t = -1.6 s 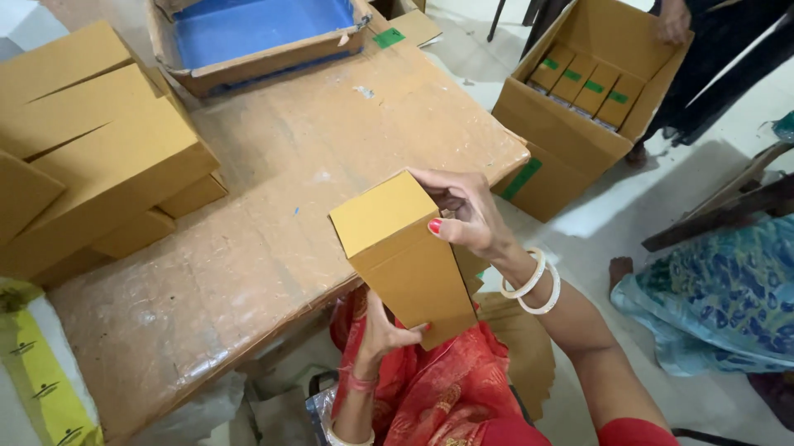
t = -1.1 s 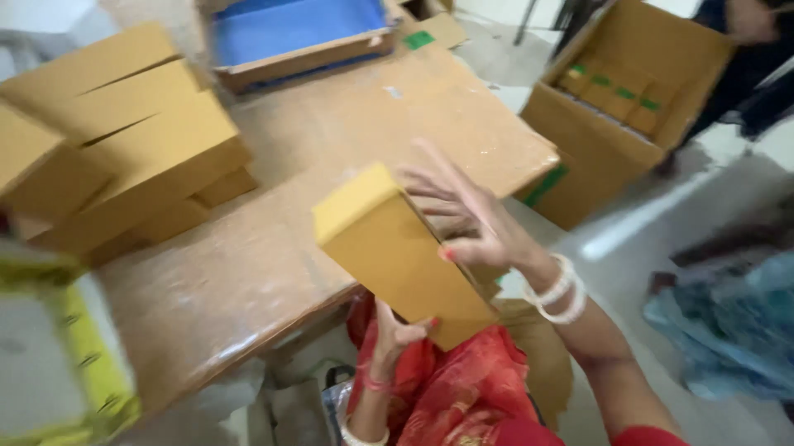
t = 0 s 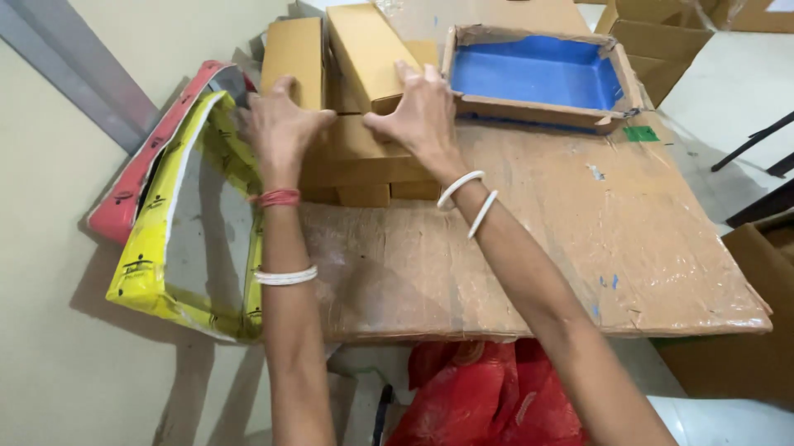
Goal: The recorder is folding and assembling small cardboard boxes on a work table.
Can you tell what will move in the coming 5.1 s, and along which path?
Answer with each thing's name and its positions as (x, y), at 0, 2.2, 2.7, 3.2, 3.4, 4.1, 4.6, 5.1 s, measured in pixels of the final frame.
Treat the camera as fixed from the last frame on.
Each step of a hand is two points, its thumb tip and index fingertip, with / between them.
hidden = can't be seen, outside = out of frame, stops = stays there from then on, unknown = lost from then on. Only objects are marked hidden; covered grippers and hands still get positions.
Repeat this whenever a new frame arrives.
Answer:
small brown cardboard box: (372, 56) hidden hidden hidden (515, 176) stops
foldable brown cardboard box: hidden hidden (660, 444) (635, 312) (578, 319) (566, 249) (556, 255) (564, 261)
right hand: (370, 115)/(405, 56) (578, 408)/(589, 402) outside (677, 316)/(682, 294) (577, 293)/(611, 256) (610, 282)/(689, 232) (585, 279)/(560, 275) (591, 340)/(602, 328)

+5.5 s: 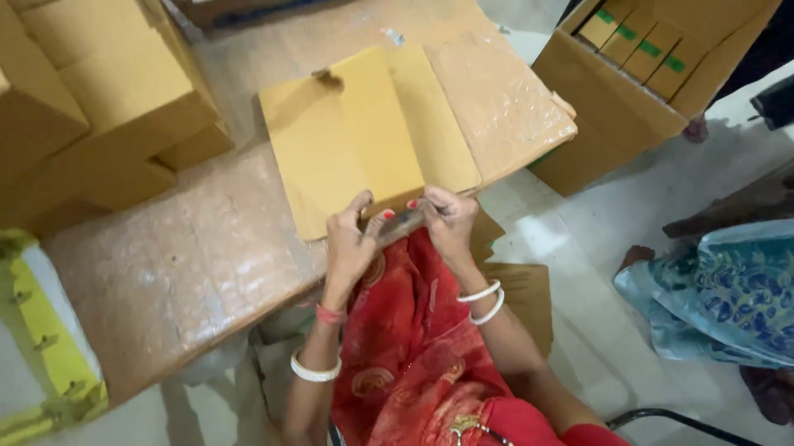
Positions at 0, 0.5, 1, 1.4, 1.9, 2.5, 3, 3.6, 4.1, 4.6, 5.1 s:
foldable brown cardboard box: (366, 139) (392, 138) (385, 156) (391, 241) (397, 102) (401, 116) (375, 145) (402, 123) (400, 127) (383, 135) (399, 179)
left hand: (387, 214)/(377, 204) (363, 214)/(362, 200) (340, 219)/(347, 213) (264, 194)/(277, 189) (417, 226)/(393, 172) (402, 217)/(404, 207) (397, 214)/(406, 207) (386, 223)/(391, 200) (388, 216)/(391, 201) (396, 210)/(388, 202) (306, 192)/(315, 181)
right hand: (422, 202)/(415, 196) (421, 212)/(417, 210) (438, 215)/(438, 202) (464, 253)/(446, 202) (420, 138)/(428, 133) (455, 183)/(443, 187) (438, 184)/(429, 190) (455, 168)/(441, 163) (450, 153)/(446, 150) (440, 199)/(442, 182) (472, 224)/(459, 217)

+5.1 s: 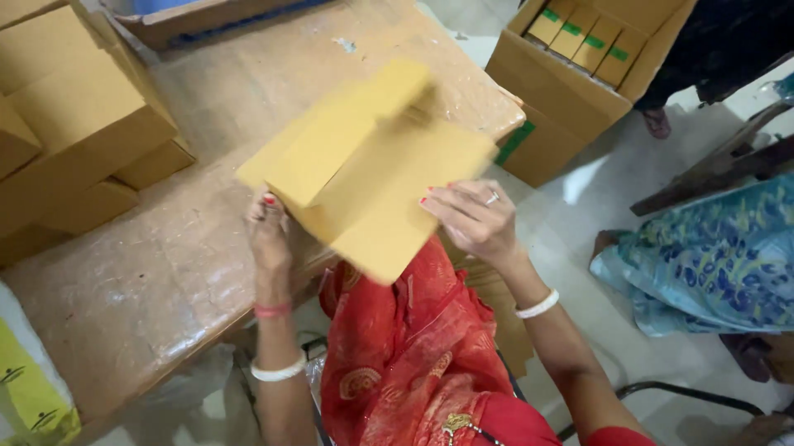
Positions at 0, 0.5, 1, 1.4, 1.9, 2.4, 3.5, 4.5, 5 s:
foldable brown cardboard box: (366, 171) (391, 132) (384, 102) (381, 103) (374, 112) (383, 108) (387, 178) (354, 142) (342, 147)
left hand: (274, 190)/(284, 180) (366, 220)/(367, 204) (342, 200)/(344, 193) (346, 200)/(344, 190) (317, 191)/(312, 185) (312, 189)/(303, 185) (334, 154)/(315, 107) (356, 236)/(360, 222) (349, 225)/(345, 219)
right hand: (439, 210)/(425, 203) (420, 193)/(412, 182) (424, 188)/(408, 177) (419, 179)/(413, 173) (428, 164)/(424, 160) (454, 164)/(460, 157) (445, 203)/(438, 197) (442, 207)/(427, 197) (431, 189)/(423, 191)

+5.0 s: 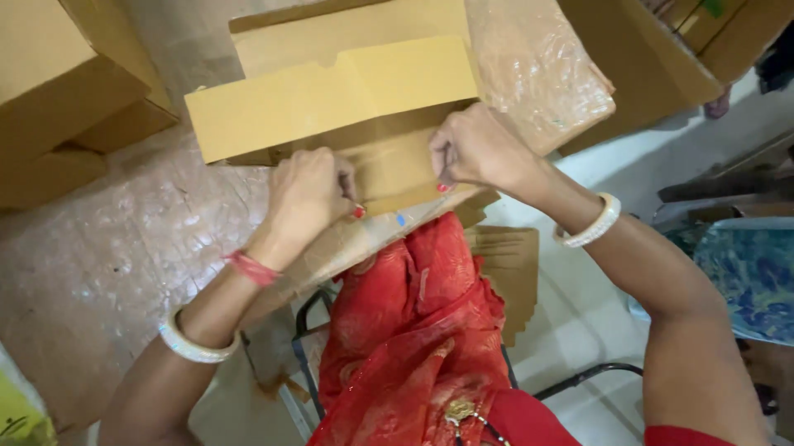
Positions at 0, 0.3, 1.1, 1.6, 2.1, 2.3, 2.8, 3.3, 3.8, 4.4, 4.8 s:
foldable brown cardboard box: (347, 108) (341, 108) (374, 131) (348, 118) (378, 112) (378, 112) (381, 110) (384, 101) (384, 107) (385, 121) (403, 109)
left hand: (348, 204)/(345, 196) (312, 219)/(296, 212) (295, 229)/(276, 198) (337, 187)/(301, 147) (360, 137)/(322, 90) (364, 137)/(324, 92) (366, 134)/(324, 86) (365, 129)/(328, 80) (365, 127)/(330, 79) (365, 131)/(337, 88) (368, 120)/(354, 74)
right hand: (448, 171)/(439, 172) (465, 162)/(463, 162) (436, 214)/(442, 196) (403, 150)/(410, 96) (412, 129)/(417, 79) (413, 125)/(417, 73) (423, 120)/(431, 66) (387, 86)/(398, 25) (392, 111)/(400, 46) (404, 158)/(413, 92) (411, 163)/(432, 98)

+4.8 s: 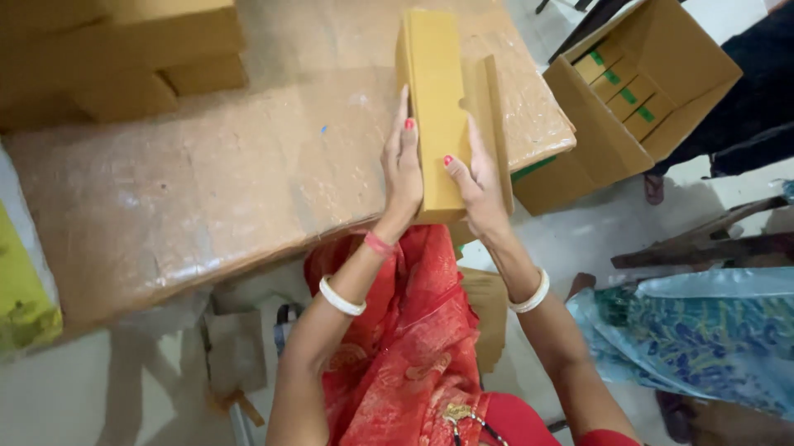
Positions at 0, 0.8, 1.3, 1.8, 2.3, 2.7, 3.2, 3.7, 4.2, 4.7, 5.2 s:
foldable brown cardboard box: (444, 118) (444, 134) (444, 141) (427, 135) (471, 105) (456, 103) (453, 105) (448, 107) (453, 120) (447, 102) (452, 100)

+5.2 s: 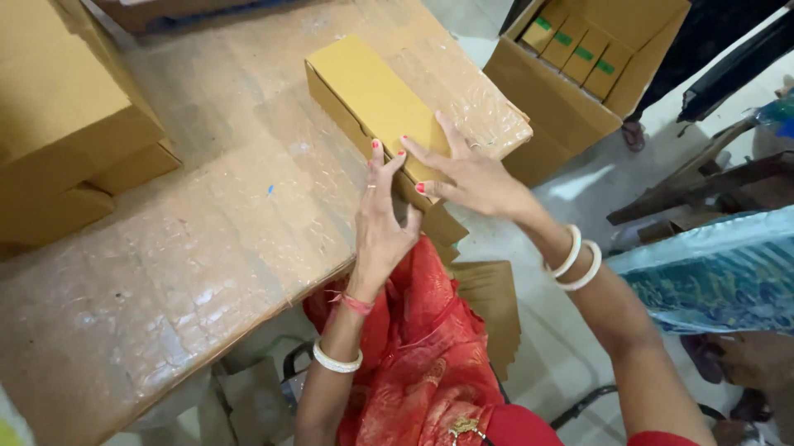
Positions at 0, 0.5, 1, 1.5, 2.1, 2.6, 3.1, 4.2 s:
foldable brown cardboard box: (378, 118) (452, 118) (487, 103) (330, 175) (184, 134) outside hidden outside
left hand: (412, 204)/(396, 152) (443, 228)/(403, 180) (430, 238)/(406, 188) (427, 240)/(401, 205) (246, 236)/(226, 183) (209, 213)/(175, 193) (287, 234)/(268, 206) (382, 243)/(407, 185)
right hand: (423, 190)/(412, 136) (451, 225)/(485, 142) (443, 234)/(482, 158) (420, 238)/(430, 225) (298, 228)/(304, 159) outside (547, 173)/(570, 154) (444, 258)/(445, 246)

